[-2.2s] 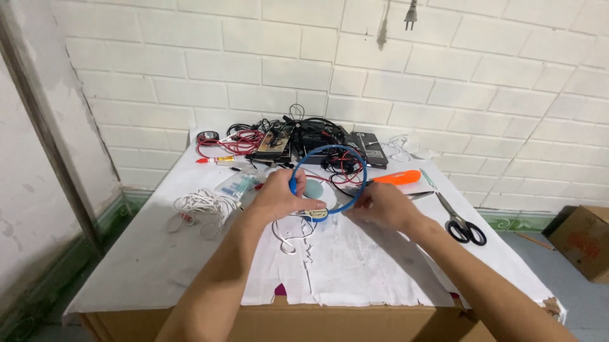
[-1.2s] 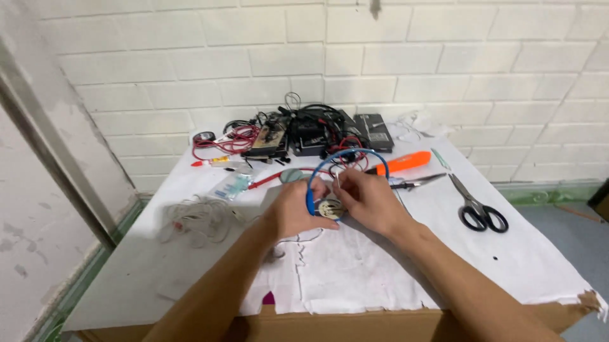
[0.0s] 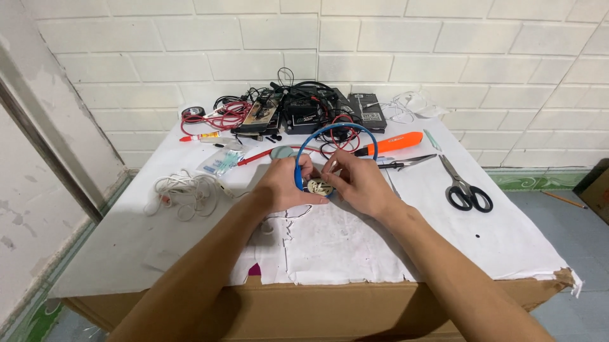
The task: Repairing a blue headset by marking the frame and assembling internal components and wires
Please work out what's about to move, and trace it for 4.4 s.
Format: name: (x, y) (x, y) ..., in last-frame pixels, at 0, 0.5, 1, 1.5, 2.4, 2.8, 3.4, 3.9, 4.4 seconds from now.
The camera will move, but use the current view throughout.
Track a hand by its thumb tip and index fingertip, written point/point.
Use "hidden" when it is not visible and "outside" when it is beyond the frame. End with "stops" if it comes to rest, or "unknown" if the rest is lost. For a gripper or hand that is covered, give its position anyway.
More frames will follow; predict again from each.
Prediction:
small white-tipped swab stick: (332, 170) (332, 168) (331, 165) (331, 162) (324, 169) (324, 173) (324, 180) (324, 185) (323, 187)
right hand: (327, 176)/(325, 173) (322, 178)/(324, 177) (326, 175)/(323, 174) (328, 168)/(323, 167) (325, 176)/(322, 175) (323, 177)/(314, 174) (330, 189)/(334, 185) (328, 192)/(323, 185) (330, 190)/(323, 185)

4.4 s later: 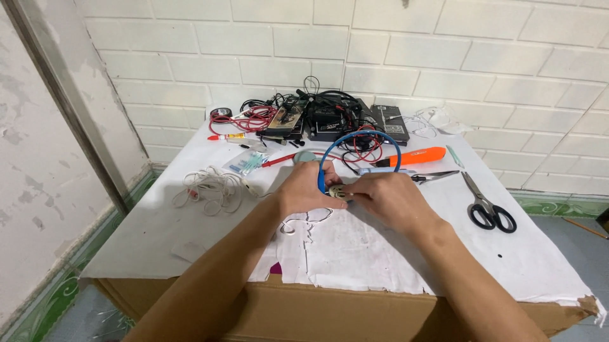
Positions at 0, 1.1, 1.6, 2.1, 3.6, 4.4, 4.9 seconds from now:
small white-tipped swab stick: (346, 194) hidden (351, 174) hidden hidden hidden (355, 176)
right hand: (353, 197)/(347, 192) (344, 196)/(338, 198) (349, 177)/(346, 175) (342, 173)/(337, 172) (348, 176)/(343, 176) (356, 176)/(363, 188) (357, 177)/(358, 198)

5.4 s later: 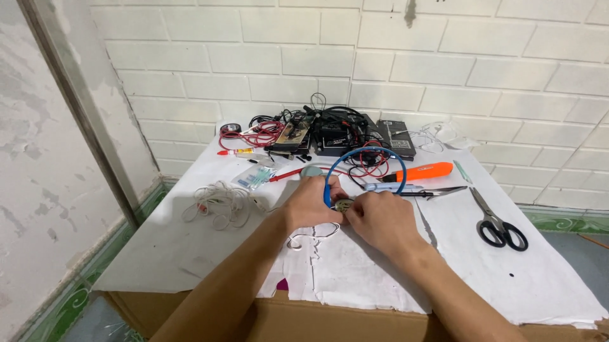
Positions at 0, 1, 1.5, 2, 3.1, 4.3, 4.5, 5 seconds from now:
small white-tipped swab stick: hidden hidden hidden hidden (363, 195) hidden hidden (371, 182)
right hand: (349, 209)/(359, 219) (352, 202)/(347, 202) (351, 191)/(356, 199) (353, 196)/(354, 202) (357, 194)/(357, 201) (351, 209)/(355, 210) (355, 207)/(350, 210) (366, 186)/(367, 198)

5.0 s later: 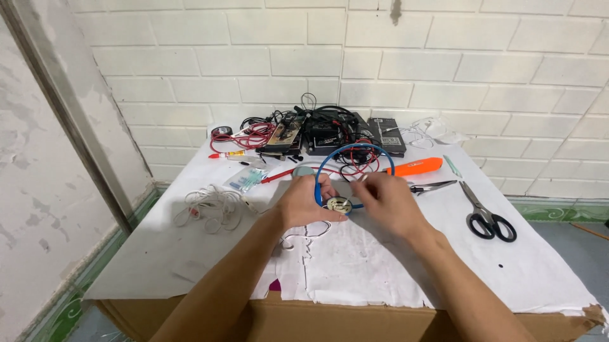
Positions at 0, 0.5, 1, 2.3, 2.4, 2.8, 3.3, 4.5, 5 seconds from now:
blue headset: (338, 204) (337, 204) (336, 204) (323, 199) (322, 199) (336, 202) stops
small white-tipped swab stick: (361, 180) (358, 185) (352, 193) (328, 196) (326, 196) (355, 198) hidden hidden (357, 192)
right hand: (355, 184)/(357, 196) (354, 188)/(355, 197) (348, 197)/(347, 206) (335, 199)/(332, 197) (335, 204)/(331, 200) (352, 203)/(356, 207) (351, 200)/(353, 209) (357, 198)/(360, 205) (351, 192)/(347, 204)

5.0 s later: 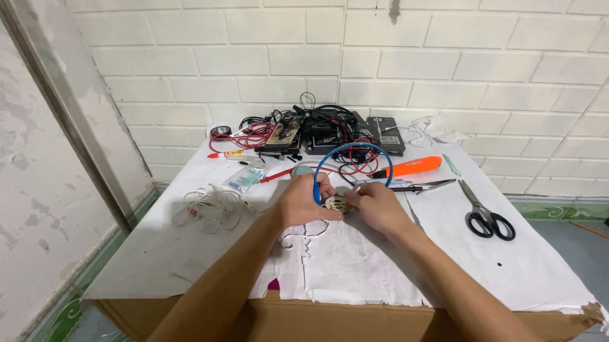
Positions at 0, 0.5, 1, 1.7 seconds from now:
right hand: (350, 192)/(346, 203) (342, 196)/(343, 198) (338, 191)/(341, 194) (338, 191)/(348, 209)

